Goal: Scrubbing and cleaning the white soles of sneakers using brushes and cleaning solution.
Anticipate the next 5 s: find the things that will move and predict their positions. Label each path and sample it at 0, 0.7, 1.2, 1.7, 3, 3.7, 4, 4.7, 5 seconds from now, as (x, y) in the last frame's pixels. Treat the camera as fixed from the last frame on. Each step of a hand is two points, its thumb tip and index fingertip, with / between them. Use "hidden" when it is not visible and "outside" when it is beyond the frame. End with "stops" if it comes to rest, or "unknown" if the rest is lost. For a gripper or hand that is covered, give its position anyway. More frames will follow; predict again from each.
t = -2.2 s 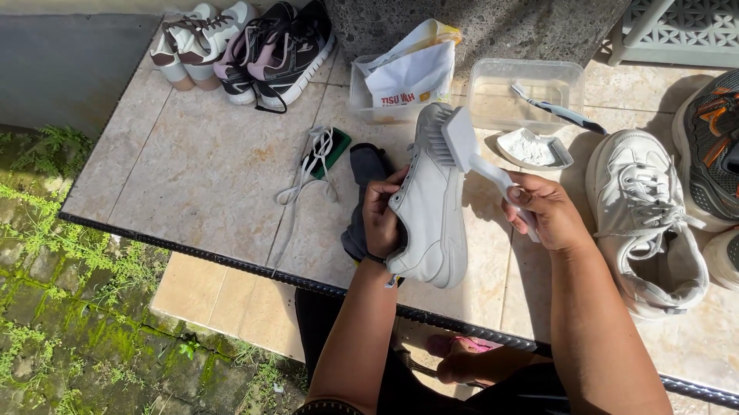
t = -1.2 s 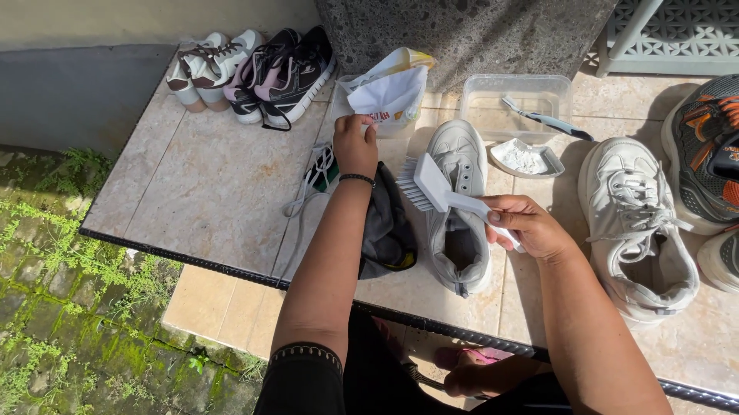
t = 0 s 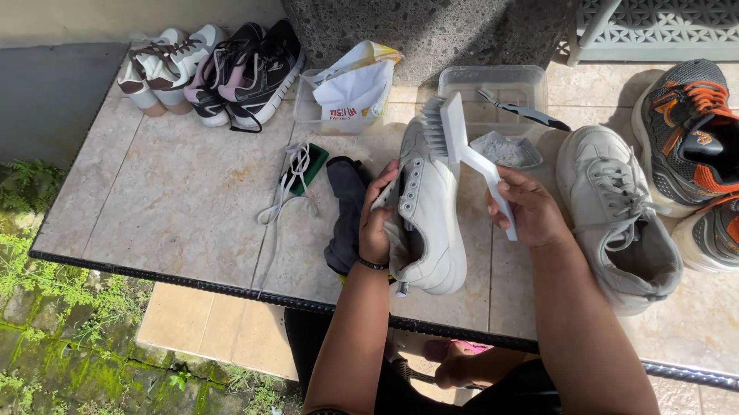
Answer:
white scrub brush: (471, 158) (499, 128) (477, 129) (470, 136) (463, 131) stops
black and white toothbrush: (523, 112) (523, 112) (523, 112) (523, 112) (523, 112) (515, 112) (520, 111) (518, 135) (537, 114)
right hand: (501, 188)/(488, 162) (500, 173)/(499, 148) (490, 169)/(484, 147) (482, 170)/(478, 146) (476, 157)/(476, 140) (539, 127)/(534, 115) (539, 135)/(543, 123) (523, 168)/(530, 150) (536, 154)/(547, 136)

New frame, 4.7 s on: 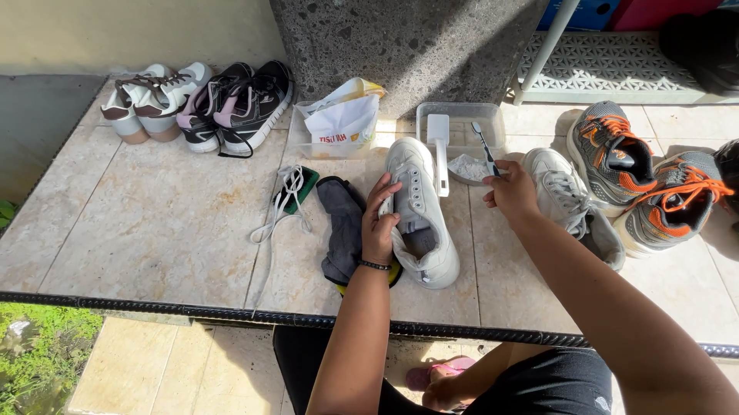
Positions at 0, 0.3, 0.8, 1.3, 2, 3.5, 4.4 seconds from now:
white sneaker without laces: (419, 213) (419, 213) (420, 224) (420, 224) (420, 224) (420, 225) (411, 270)
black and white toothbrush: (487, 152) (501, 135) (490, 151) (485, 153) (486, 163) (493, 172) (493, 172)
grey and yellow cloth: (344, 231) (344, 231) (344, 231) (359, 244) (360, 249) (546, 284) (471, 251)
left hand: (397, 214)/(396, 184) (392, 215)/(397, 186) (397, 216)/(383, 180) (357, 248)/(341, 229) (328, 225)/(340, 227) (399, 228)/(396, 200) (393, 251)/(408, 230)
right hand: (494, 179)/(497, 165) (504, 167)/(509, 153) (496, 177)/(502, 165) (495, 181)/(497, 169) (497, 202)/(502, 182) (453, 257)/(446, 237) (442, 218)/(459, 193)

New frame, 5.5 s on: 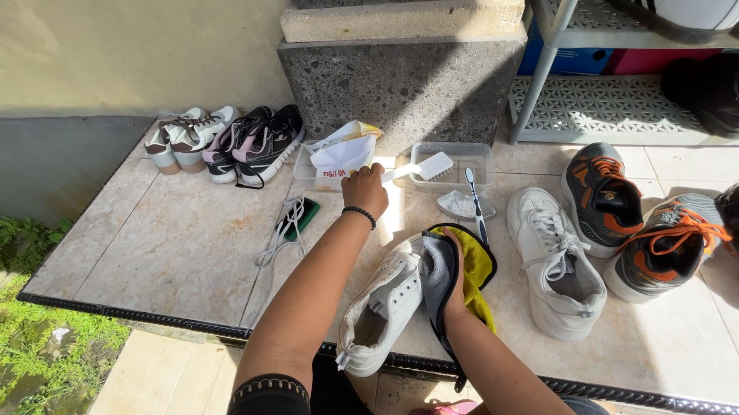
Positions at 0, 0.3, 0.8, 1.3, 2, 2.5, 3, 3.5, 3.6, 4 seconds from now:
white sneaker without laces: (387, 305) (389, 308) (396, 297) (393, 292) (396, 277) (386, 293) (397, 307) (389, 328) stops
grey and yellow cloth: (458, 282) (458, 281) (455, 280) (435, 265) (431, 265) (426, 271) (431, 271) stops
left hand: (379, 187)/(380, 174) (408, 224)/(411, 208) (411, 315)/(403, 265) (394, 293)/(390, 258) (401, 294)/(389, 262) (398, 292)/(379, 261) (395, 261)/(391, 241) (398, 256)/(383, 239) stops
right hand: (421, 263)/(443, 232) (419, 263)/(442, 230) (428, 251)/(440, 229) (415, 229)/(417, 219) (418, 228)/(413, 221) (392, 260)/(392, 233) (406, 269)/(390, 243) (408, 291)/(382, 256) (403, 299)/(383, 260) (409, 278)/(392, 268)

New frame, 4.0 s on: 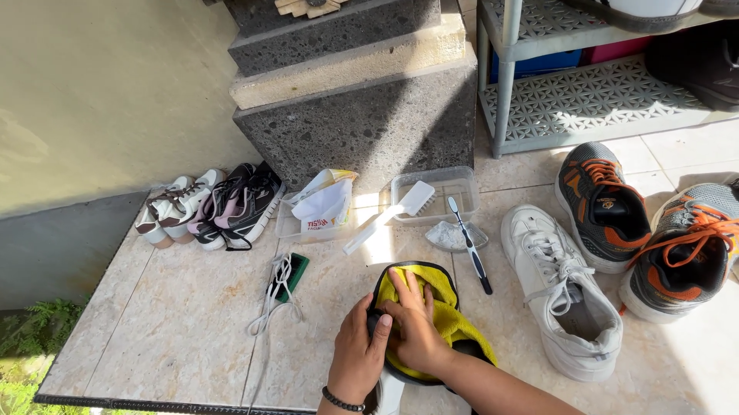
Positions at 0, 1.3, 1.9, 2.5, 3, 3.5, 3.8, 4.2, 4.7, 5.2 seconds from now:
white sneaker without laces: (389, 392) (387, 396) (388, 394) (385, 389) (371, 349) (375, 347) (372, 341) (366, 346) (365, 341) (361, 341)
left hand: (385, 316)/(371, 293) (383, 317)/(371, 294) (382, 316)/(369, 294) (376, 317)/(364, 290) (393, 377)/(371, 368) (381, 369)/(364, 329) (382, 366)/(373, 329) (383, 367)/(380, 328) (382, 341)/(377, 322) (391, 332)/(377, 329)
right hand: (401, 331)/(382, 323) (392, 355)/(368, 317) (396, 337)/(380, 321) (395, 332)/(386, 324) (395, 316)/(386, 303) (380, 352)/(376, 321) (396, 331)/(386, 317) (389, 360)/(380, 325) (389, 361)/(380, 320) (383, 370)/(383, 324)

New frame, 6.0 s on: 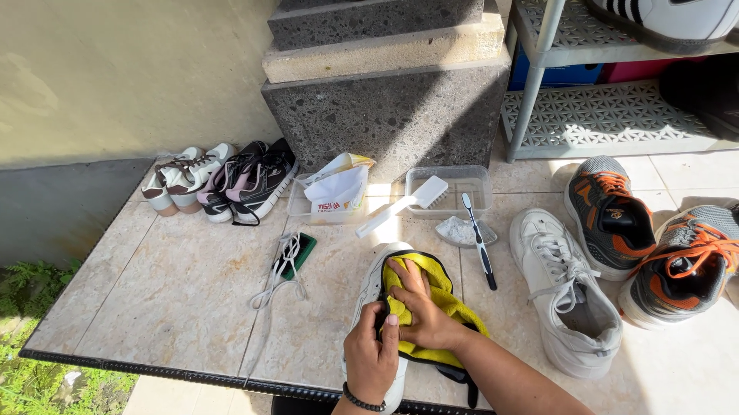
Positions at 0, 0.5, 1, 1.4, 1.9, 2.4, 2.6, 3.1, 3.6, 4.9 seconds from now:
white sneaker without laces: (372, 320) (373, 324) (380, 313) (376, 303) (381, 304) (381, 310) stops
left hand: (391, 317)/(388, 309) (403, 319)/(390, 306) (395, 319)/(393, 313) (386, 306)/(382, 302) (378, 309)/(372, 289) (379, 325)/(382, 293) (380, 323)/(385, 294) (384, 314)/(378, 290) (385, 313)/(373, 292) (391, 309)/(376, 300)
right hand: (385, 324)/(391, 311) (402, 334)/(391, 301) (400, 296)/(410, 279) (393, 303)/(397, 278) (395, 297)/(407, 266) (402, 287)/(392, 267) (403, 287)/(412, 267) (398, 290)/(402, 267) (395, 293)/(403, 303) (391, 301)/(400, 295)

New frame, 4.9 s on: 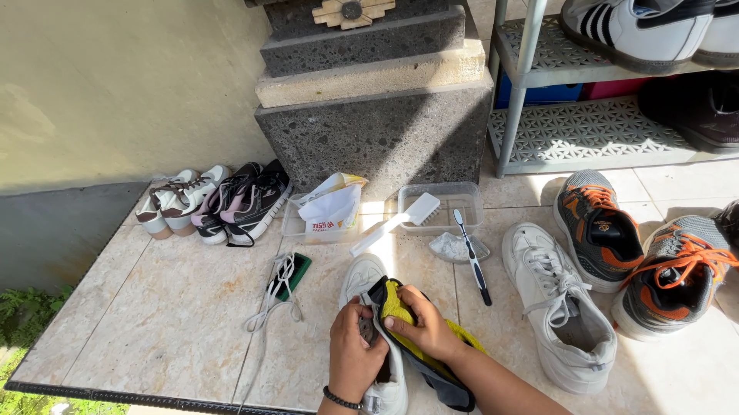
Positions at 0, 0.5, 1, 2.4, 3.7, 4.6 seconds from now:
grey and yellow cloth: (421, 338) (423, 339) (422, 341) (432, 361) (432, 367) (429, 380)
right hand: (385, 318)/(394, 311) (385, 321)/(397, 315) (385, 322)/(398, 319) (393, 359)/(396, 347) (400, 375)/(406, 361) (401, 367)/(409, 334)

